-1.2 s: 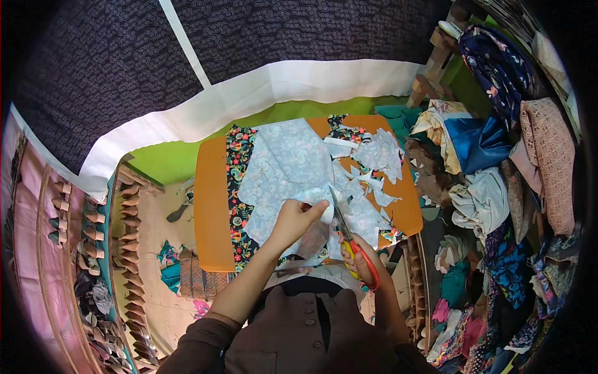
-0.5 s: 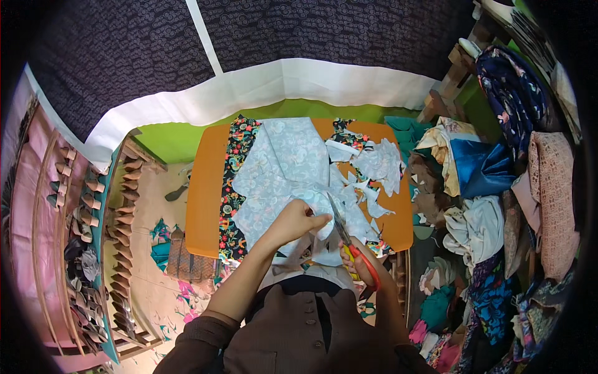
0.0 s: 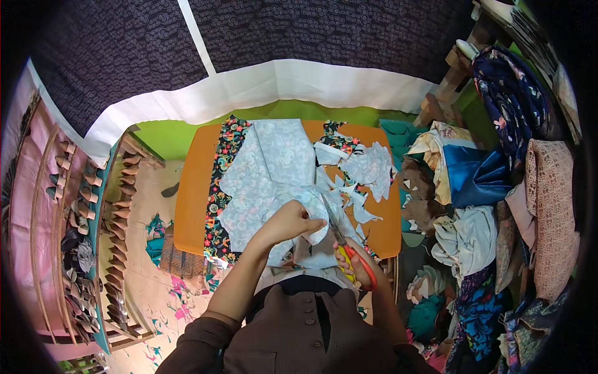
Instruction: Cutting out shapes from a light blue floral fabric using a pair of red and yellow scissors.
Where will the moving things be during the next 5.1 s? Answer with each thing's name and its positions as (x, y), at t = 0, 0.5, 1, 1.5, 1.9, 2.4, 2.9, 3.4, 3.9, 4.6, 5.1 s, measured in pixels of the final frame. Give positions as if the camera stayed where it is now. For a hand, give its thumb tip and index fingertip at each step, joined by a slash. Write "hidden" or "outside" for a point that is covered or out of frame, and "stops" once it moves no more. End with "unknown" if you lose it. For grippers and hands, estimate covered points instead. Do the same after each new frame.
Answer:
red and yellow scissors: (342, 241) (348, 239) (332, 242) (307, 240) (296, 235) (293, 231) (293, 233) (293, 233) (292, 233) (291, 234) (305, 229)
small light blue fabric cutout: (317, 217) (320, 209) (303, 210) (279, 212) (271, 203) (273, 205) (271, 205) (271, 207) (268, 213) (270, 216) (273, 217)
left hand: (322, 223)/(310, 228) (322, 210)/(318, 212) (309, 213)/(297, 218) (284, 219)/(268, 222) (273, 199)/(264, 210) (275, 201)/(264, 210) (274, 197)/(265, 208) (276, 200)/(263, 210) (273, 207)/(261, 216) (276, 204)/(273, 210) (276, 199)/(275, 206)
right hand: (355, 254)/(335, 248) (353, 251)/(342, 247) (338, 255)/(325, 249) (312, 255)/(303, 249) (296, 248)/(294, 241) (296, 246)/(290, 236) (295, 246)/(291, 240) (298, 242)/(289, 240) (293, 243)/(289, 240) (294, 245)/(288, 240) (299, 239)/(304, 232)

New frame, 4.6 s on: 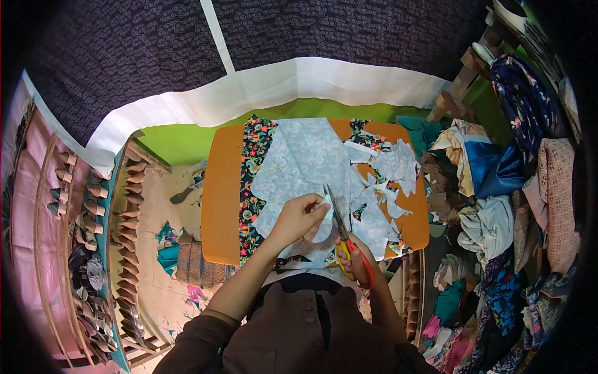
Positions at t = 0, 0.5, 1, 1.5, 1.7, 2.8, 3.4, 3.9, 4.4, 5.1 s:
red and yellow scissors: (344, 237) (354, 230) (371, 215) (406, 216) (410, 215) (419, 219) (410, 219) (387, 215) (374, 215) (375, 223)
small light blue fabric cutout: (322, 220) (324, 220) (349, 210) (396, 195) (400, 195) (412, 200) (394, 208) (370, 210) (363, 206) (393, 206)
left hand: (328, 207)/(324, 213) (327, 202)/(324, 209) (346, 193)/(346, 198) (390, 181)/(383, 188) (395, 182)/(390, 188) (408, 185)/(403, 191) (394, 193)/(387, 193) (368, 192)/(364, 196) (354, 187)/(359, 192) (382, 206)/(376, 208)
right hand: (353, 247)/(337, 242) (353, 240)/(350, 232) (366, 226)/(372, 216) (416, 228)/(393, 214) (422, 230)/(400, 212) (429, 226)/(409, 225) (419, 233)/(401, 221) (382, 222)/(387, 207) (373, 226)/(379, 209) (399, 207)/(393, 205)

